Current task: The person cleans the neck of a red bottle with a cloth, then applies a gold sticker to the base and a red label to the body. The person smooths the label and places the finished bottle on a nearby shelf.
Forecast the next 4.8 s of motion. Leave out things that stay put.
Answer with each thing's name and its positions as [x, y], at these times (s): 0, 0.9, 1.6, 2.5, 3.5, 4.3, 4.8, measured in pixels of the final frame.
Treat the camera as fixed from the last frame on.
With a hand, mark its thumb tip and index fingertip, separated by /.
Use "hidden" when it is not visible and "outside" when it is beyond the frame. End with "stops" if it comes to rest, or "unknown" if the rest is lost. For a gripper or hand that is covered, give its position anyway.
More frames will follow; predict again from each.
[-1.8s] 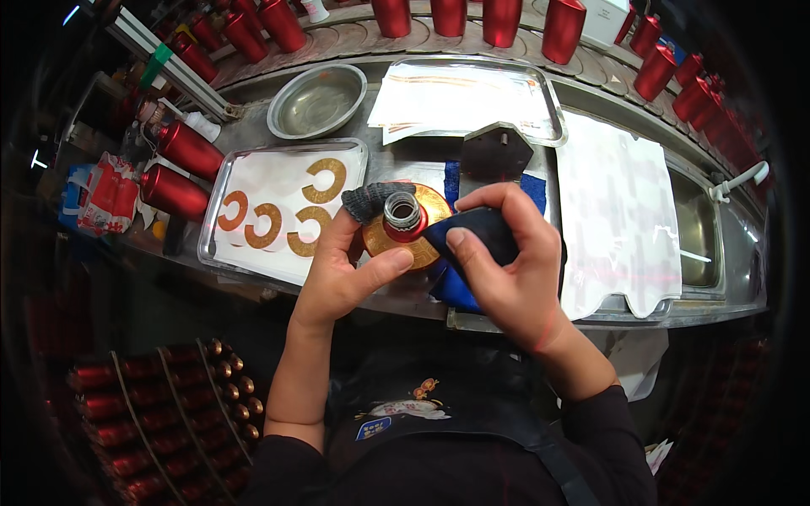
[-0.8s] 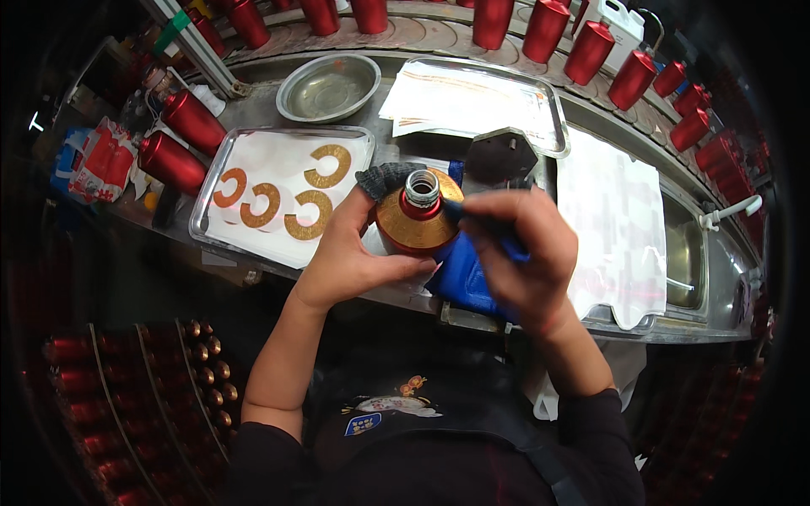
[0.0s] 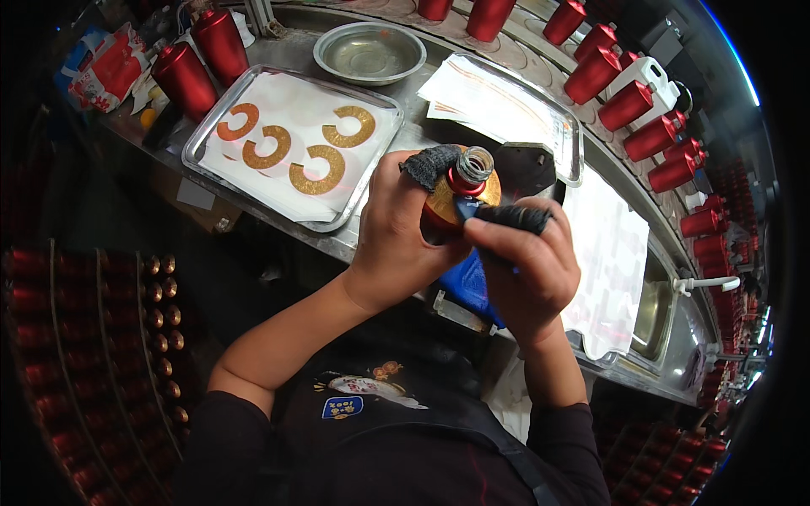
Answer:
red bottle with gold shoulder: [456, 206] [451, 199] [457, 200] [437, 194] [424, 190] [433, 184] [438, 176]
dark blue squeegee: [483, 215] [479, 217] [475, 212] [454, 212] [487, 146] [464, 114] [453, 91]
left hand: [467, 234]/[453, 159] [457, 242]/[460, 154] [463, 237]/[452, 159] [449, 223]/[429, 153] [415, 248]/[435, 146] [442, 244]/[420, 130] [444, 236]/[419, 125]
right hand: [484, 247]/[474, 228] [475, 223]/[479, 213] [471, 225]/[474, 215] [445, 236]/[448, 214] [470, 143]/[476, 134] [447, 121]/[447, 104] [430, 97]/[439, 83]

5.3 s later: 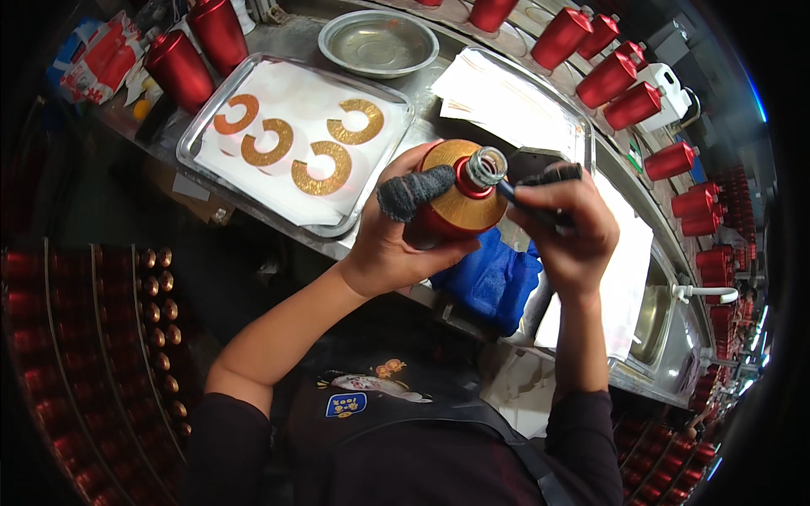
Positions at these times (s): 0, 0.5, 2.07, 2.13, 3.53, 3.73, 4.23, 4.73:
red bottle with gold shoulder: [453, 196] [434, 169] [506, 249] [506, 248] [509, 241] [505, 239] [498, 234] [482, 221]
dark blue squeegee: [529, 202] [455, 199] [569, 362] [577, 362] [648, 384] [626, 441] [536, 430] [623, 383]
white cover sheet: [614, 266] [614, 266] [611, 274] [610, 272] [658, 341] [640, 398] [564, 399] [533, 386]
left hand: [472, 250]/[454, 161] [453, 215]/[412, 143] [557, 236]/[505, 179] [556, 236]/[500, 178] [525, 253]/[486, 184] [519, 244]/[481, 180] [508, 228]/[476, 174] [491, 206]/[464, 166]
right hand: [514, 209]/[522, 194] [448, 231]/[441, 219] [574, 325]/[571, 328] [597, 325]/[593, 328] [674, 367]/[680, 362] [656, 427]/[662, 423] [552, 428]/[548, 433] [643, 372]/[648, 368]

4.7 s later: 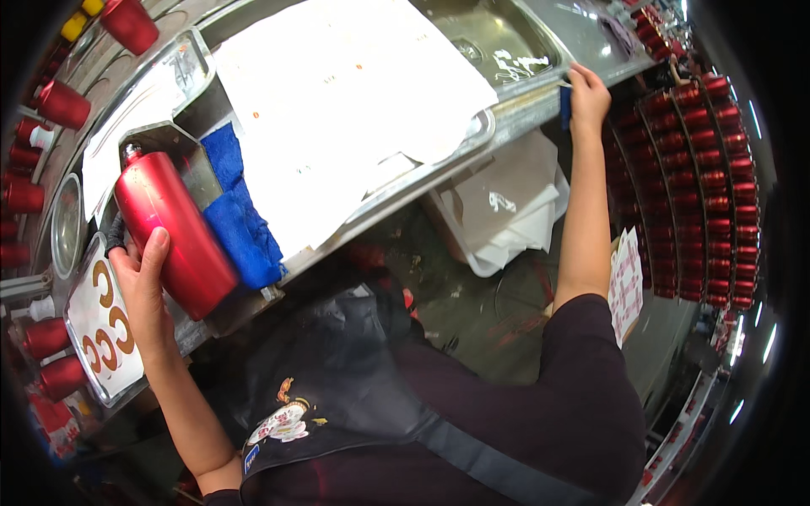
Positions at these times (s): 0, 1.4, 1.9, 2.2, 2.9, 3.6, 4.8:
dark blue squeegee: [564, 105] [480, 52] [498, 48] [455, 25] [345, 77] [251, 41] [321, 302]
thin gold strip sticker: hidden hidden hidden hidden hidden [160, 38] [234, 281]
left hand: [155, 227]/[140, 221] [178, 225]/[154, 221] [177, 225]/[153, 220] [97, 193]/[93, 208] [105, 148]/[91, 151] [127, 35]/[112, 39] [194, 292]/[159, 262]
right hand: [567, 74]/[567, 66] [440, 25]/[441, 44] [472, 24]/[474, 35] [409, 2]/[420, 18] [338, 41]/[322, 55] [176, 32]/[181, 29] [255, 264]/[267, 266]

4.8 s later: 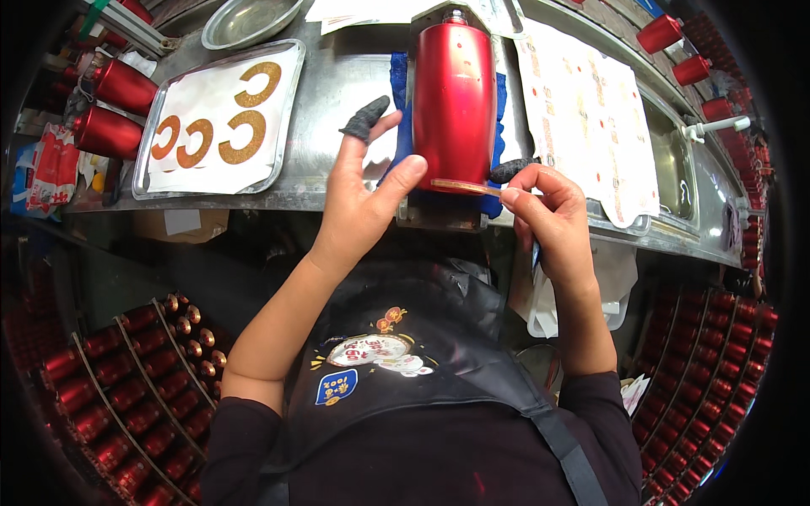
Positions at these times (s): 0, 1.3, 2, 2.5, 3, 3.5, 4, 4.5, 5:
dark blue squeegee: [535, 257] [538, 255] [534, 258] [526, 254] [525, 250] [520, 252] [538, 263] [527, 253] [526, 257]
left hand: [421, 164]/[388, 113] [450, 181]/[412, 109] [450, 180]/[410, 109] [420, 222]/[423, 189] [425, 218]/[441, 186] [450, 195]/[473, 157] [408, 226]/[410, 191] [430, 213]/[445, 192] [424, 212]/[420, 156]
right hand: [504, 191]/[509, 200] [508, 192]/[511, 200] [505, 192]/[510, 201] [499, 194]/[505, 203] [497, 191]/[502, 199] [489, 197]/[492, 201] [509, 202]/[514, 210] [500, 196]/[503, 203] [496, 198]/[500, 204]

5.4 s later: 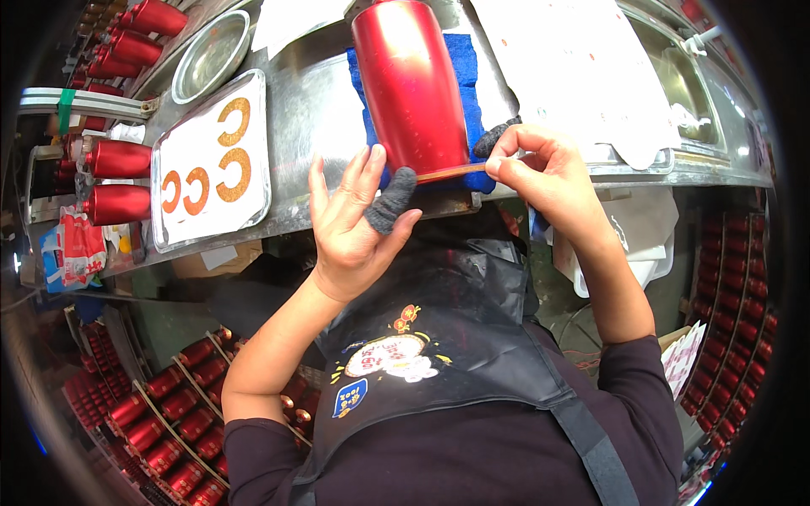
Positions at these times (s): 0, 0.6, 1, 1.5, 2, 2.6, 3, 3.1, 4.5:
left hand: [405, 213]/[402, 178] [436, 186]/[420, 125] [407, 214]/[397, 180] [447, 186]/[456, 154] [410, 217]/[392, 178] [421, 199]/[434, 173] [436, 183]/[418, 129] [422, 199]/[400, 148] [403, 209]/[398, 176]

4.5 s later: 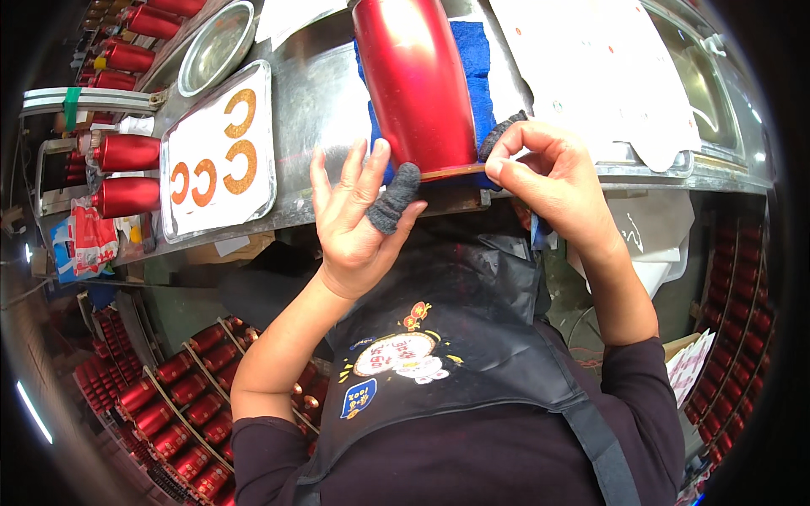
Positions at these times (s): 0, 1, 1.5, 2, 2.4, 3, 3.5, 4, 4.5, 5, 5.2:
red bottle with gold shoulder: [415, 83] [414, 86] [416, 85] [418, 84] [417, 80] [416, 80] [414, 79] [412, 78] [411, 79] [409, 62] [413, 79]
dark blue squeegee: [538, 230] [482, 207] [474, 213] [480, 214] [477, 238] [473, 237] [522, 234] [483, 205] [478, 218] [488, 205] hidden
thin gold strip sticker: [452, 171] [438, 175] [451, 173] [425, 177] [436, 173] [416, 175] [423, 173] [430, 172] stops
left hand: [412, 204]/[406, 171] [389, 171]/[370, 116] [408, 172]/[396, 129] [426, 217]/[410, 187] [428, 215]/[413, 195] [440, 210]/[429, 190] [475, 198]/[471, 173] [437, 178]/[396, 112] [437, 165]/[388, 103] [452, 164]/[459, 110] [437, 173]/[378, 108]
right hand: [488, 168]/[497, 174] [436, 179]/[474, 126] [429, 177]/[474, 120] [443, 172]/[474, 125] [461, 165]/[477, 126] [459, 163]/[474, 125] [520, 170]/[510, 134] [482, 208]/[467, 178] [479, 212]/[449, 187] [487, 205]/[472, 180] [484, 209]/[474, 180]

